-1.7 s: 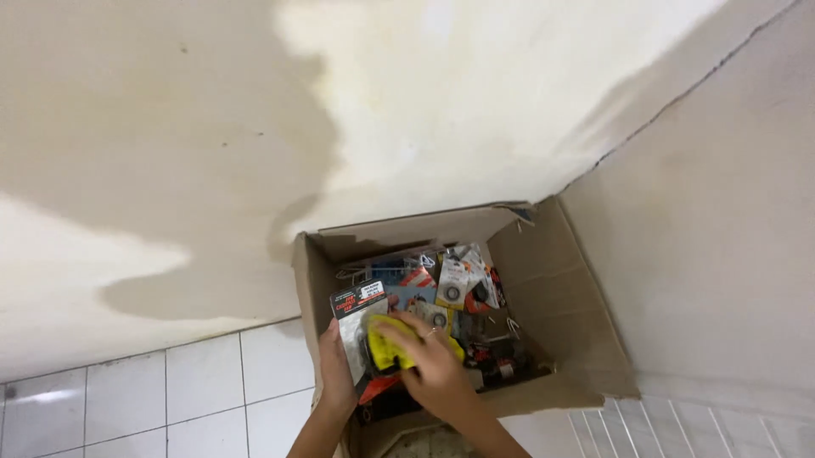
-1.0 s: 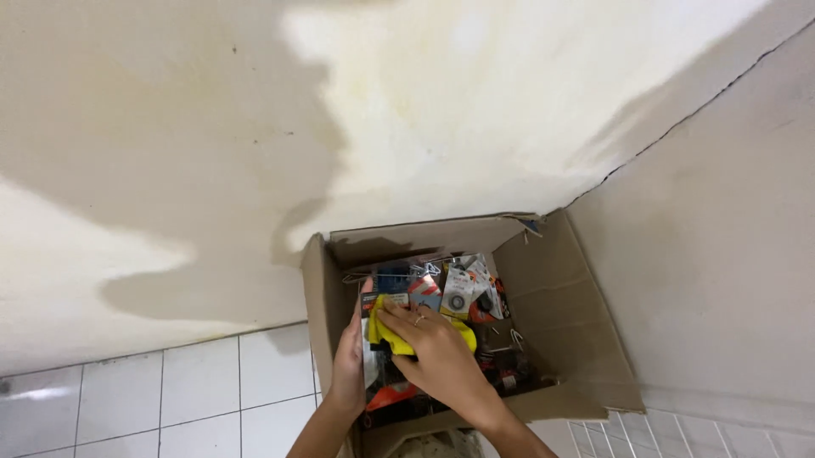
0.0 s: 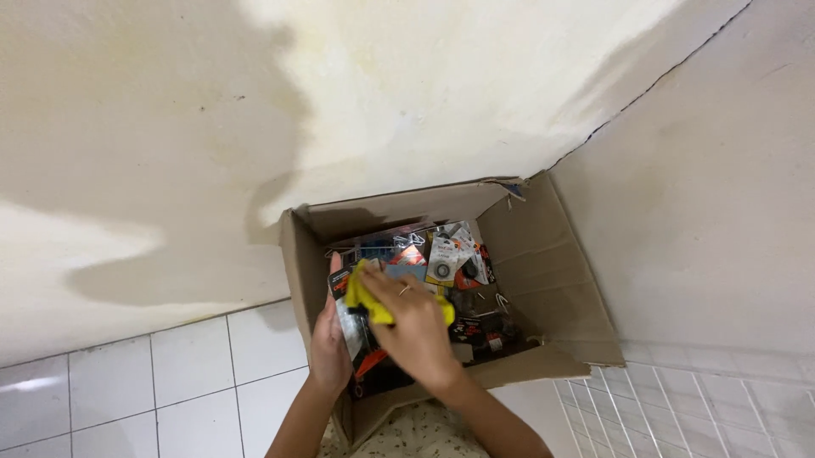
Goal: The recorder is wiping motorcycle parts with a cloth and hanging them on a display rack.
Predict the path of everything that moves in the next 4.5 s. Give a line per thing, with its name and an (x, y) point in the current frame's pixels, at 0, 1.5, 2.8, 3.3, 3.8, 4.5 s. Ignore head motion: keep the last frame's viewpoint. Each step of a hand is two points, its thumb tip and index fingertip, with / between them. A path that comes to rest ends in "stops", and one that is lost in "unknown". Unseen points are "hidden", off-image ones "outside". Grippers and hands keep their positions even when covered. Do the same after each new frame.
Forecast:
black and red blister pack of springs: (353, 327) (354, 320) (351, 308) (355, 320) (338, 300) (339, 296)
yellow and black cloth: (379, 299) (393, 306) (390, 316) (384, 318) (358, 371) (378, 375)
left hand: (331, 294)/(340, 257) (324, 289)/(340, 255) (319, 282)/(340, 249) (331, 287)/(359, 266) (297, 284)/(316, 251) (289, 286)/(311, 247)
right hand: (378, 315)/(362, 274) (389, 324)/(375, 293) (386, 328)/(379, 289) (380, 333)/(371, 293) (354, 389)/(337, 345) (368, 389)/(357, 350)

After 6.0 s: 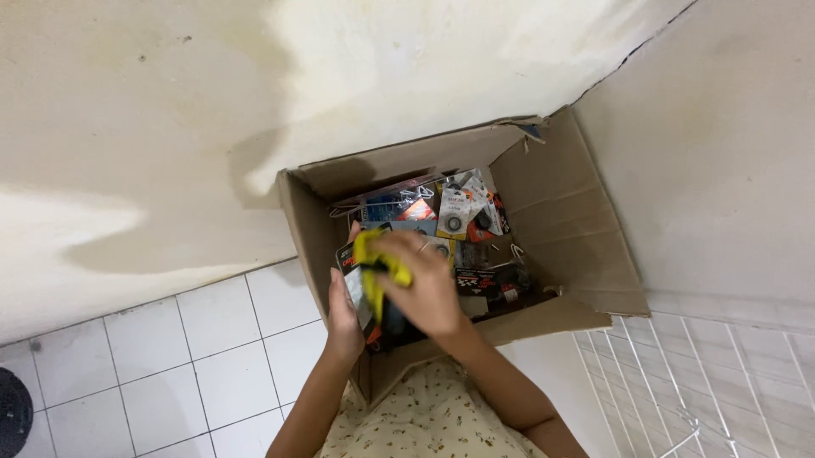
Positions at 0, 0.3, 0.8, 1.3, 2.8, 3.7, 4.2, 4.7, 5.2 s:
black and red blister pack of springs: (358, 288) (335, 273) (343, 269) (319, 280) (343, 287) (410, 366) outside outside outside
yellow and black cloth: (382, 265) (399, 286) (413, 305) (390, 314) (408, 267) (440, 275) stops
left hand: (336, 268)/(356, 229) (300, 270)/(312, 230) (309, 262)/(331, 227) (249, 291)/(297, 228) (313, 274)/(331, 220) (414, 355)/(422, 355) outside outside outside
right hand: (378, 271)/(377, 240) (392, 294)/(389, 267) (402, 309)/(401, 289) (378, 311)/(375, 291) (402, 268)/(407, 240) (457, 442)/(451, 425) outside outside outside

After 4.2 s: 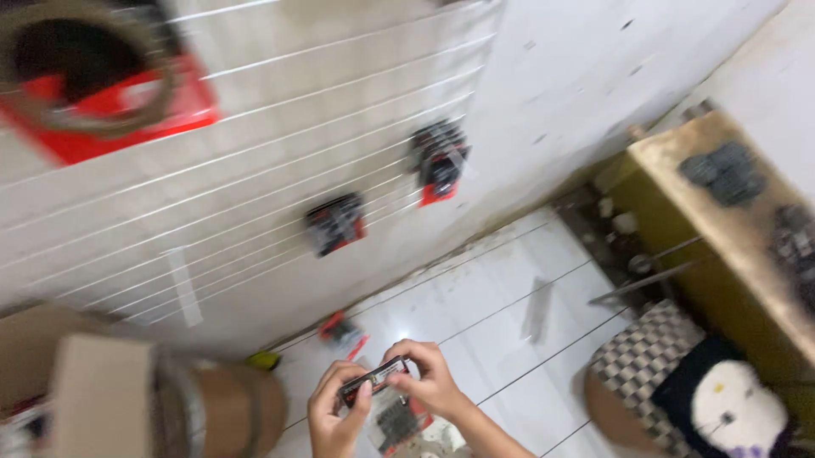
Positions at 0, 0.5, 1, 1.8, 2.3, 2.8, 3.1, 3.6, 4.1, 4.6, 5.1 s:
black and red blister pack of springs: (388, 405) (463, 257) (453, 218) (431, 206) (432, 204) (431, 205) (430, 201) (446, 193) hidden hidden hidden
left hand: (367, 385)/(364, 379) (480, 225)/(474, 223) (466, 184)/(461, 185) (436, 181)/(402, 167) (438, 185)/(403, 175) (416, 180)/(403, 162) (420, 192)/(407, 173) (410, 358)/(420, 354) outside outside outside
right hand: (388, 377)/(387, 367) (494, 224)/(493, 216) (480, 179)/(479, 174) (452, 172)/(455, 150) (465, 156)/(459, 140) (474, 147)/(450, 135) (467, 167)/(442, 161) (449, 319)/(437, 330) outside outside outside

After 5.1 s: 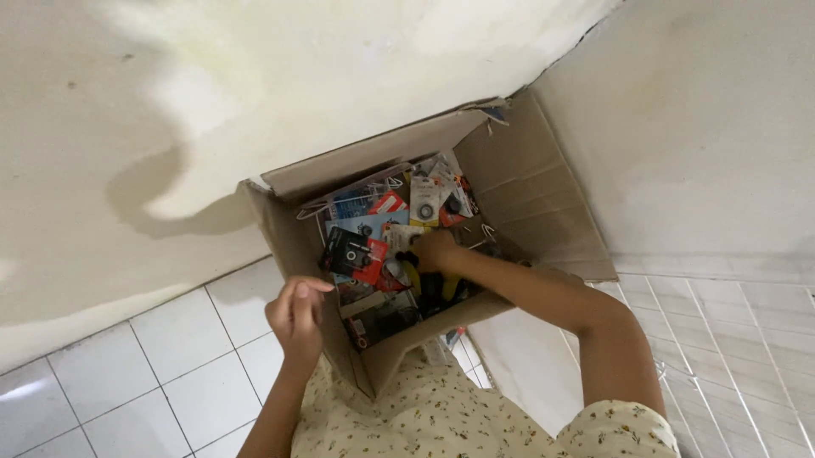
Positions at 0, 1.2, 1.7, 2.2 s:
yellow and black cloth: (430, 280) (444, 229) (442, 216) (429, 240)
left hand: (303, 284)/(326, 290) (309, 279)/(333, 287) (330, 267)/(352, 271) (378, 237)/(398, 252)
right hand: (422, 270)/(427, 254) (414, 205)/(423, 204) (409, 250)/(409, 213) (407, 252)/(415, 226)

